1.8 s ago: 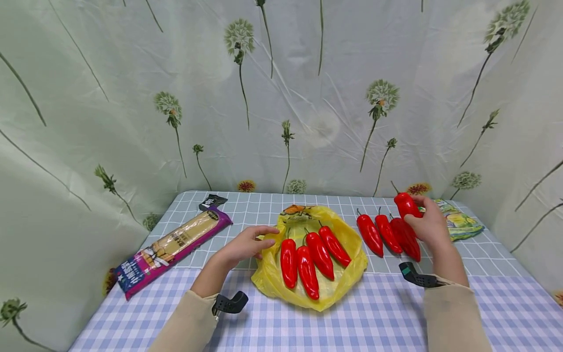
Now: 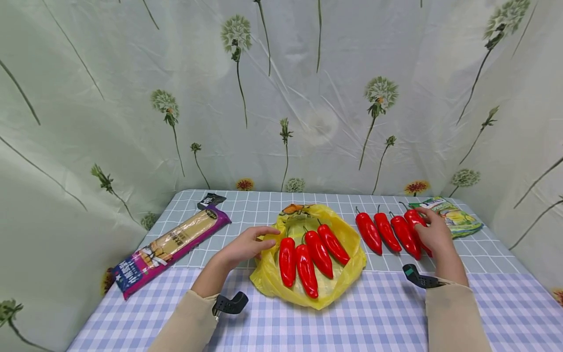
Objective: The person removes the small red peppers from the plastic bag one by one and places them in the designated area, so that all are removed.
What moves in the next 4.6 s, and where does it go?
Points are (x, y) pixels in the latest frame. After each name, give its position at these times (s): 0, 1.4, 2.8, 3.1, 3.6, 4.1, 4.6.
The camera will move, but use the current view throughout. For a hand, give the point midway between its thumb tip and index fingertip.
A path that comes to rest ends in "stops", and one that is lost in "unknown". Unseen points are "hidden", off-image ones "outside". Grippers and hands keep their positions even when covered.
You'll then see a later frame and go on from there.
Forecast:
small red pepper: (417, 226) (417, 240) (422, 237) stops
right hand: (418, 218) (407, 214) (360, 202) (344, 209) (336, 216) (331, 221) (325, 230)

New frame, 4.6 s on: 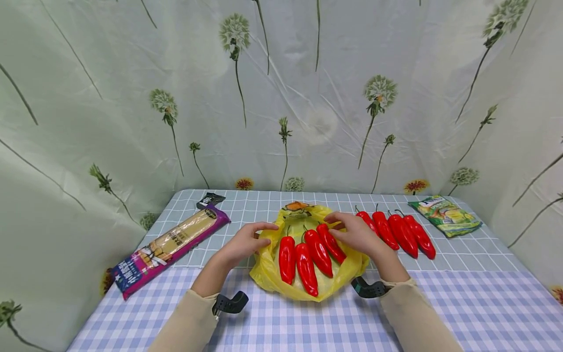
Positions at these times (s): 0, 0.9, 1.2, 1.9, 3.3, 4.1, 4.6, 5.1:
right hand: (324, 229) (317, 241) (317, 241) (319, 235) (320, 231) (324, 233) stops

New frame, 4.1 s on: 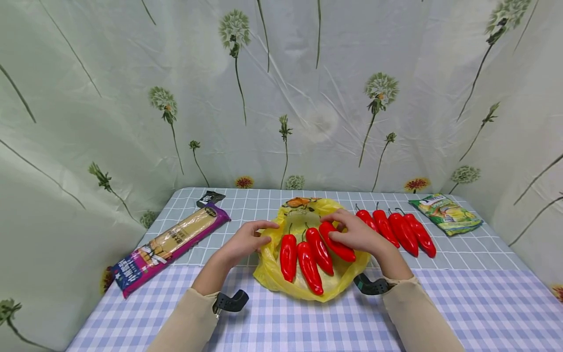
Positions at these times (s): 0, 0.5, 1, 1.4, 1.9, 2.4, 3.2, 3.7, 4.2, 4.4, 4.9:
small red pepper: (336, 242) (339, 245) (341, 244) (348, 247) (360, 231) (376, 240) (382, 268) stops
left hand: (273, 235) (273, 235) (272, 235) (269, 234) (265, 233) (262, 231) (265, 231) stops
right hand: (324, 231) (324, 234) (326, 234) (332, 234) (351, 216) (366, 225) (372, 246) (370, 233) (354, 222) (348, 223) (336, 224)

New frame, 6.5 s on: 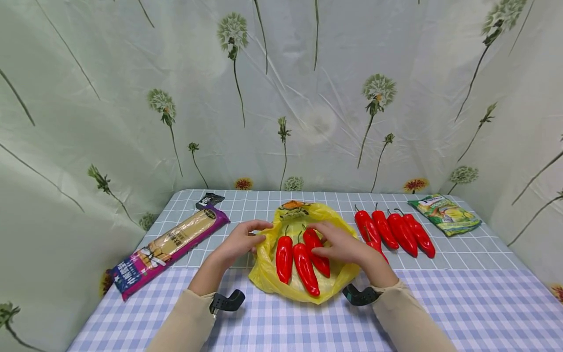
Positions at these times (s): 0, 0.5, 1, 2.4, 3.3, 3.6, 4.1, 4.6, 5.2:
small red pepper: (317, 251) (317, 255) (319, 258) (324, 241) (342, 239) (347, 232) (356, 228) (364, 232) (377, 236)
right hand: (307, 242) (304, 250) (305, 253) (310, 232) (330, 224) (336, 216) (347, 212) (353, 216) (365, 223)

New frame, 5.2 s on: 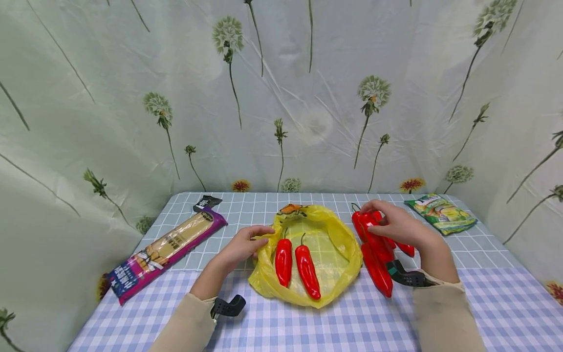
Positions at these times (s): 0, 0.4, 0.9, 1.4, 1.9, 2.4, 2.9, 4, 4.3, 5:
small red pepper: (374, 236) (384, 240) (387, 245) (387, 249) (389, 253) (393, 262) stops
right hand: (361, 223) (369, 228) (374, 234) (376, 236) (376, 239) (378, 242) (374, 228) (338, 225) (332, 226) (312, 239)

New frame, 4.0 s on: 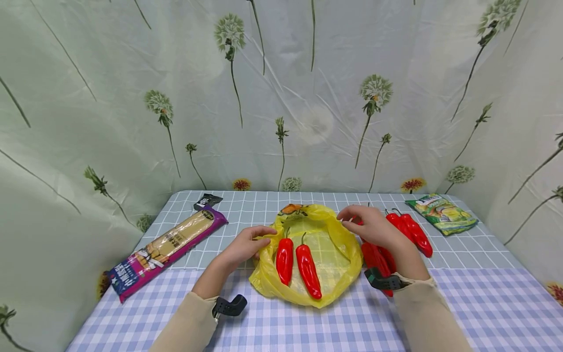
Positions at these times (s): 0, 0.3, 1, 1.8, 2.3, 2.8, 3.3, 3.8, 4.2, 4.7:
small red pepper: (308, 271) (308, 271) (308, 271) (308, 271) (308, 271) (309, 272) (313, 265) (321, 250) (329, 244) (341, 237)
right hand: (339, 225) (333, 226) (312, 238) (297, 252) (294, 258) (295, 259) (297, 252) (305, 236) (316, 228) (329, 221)

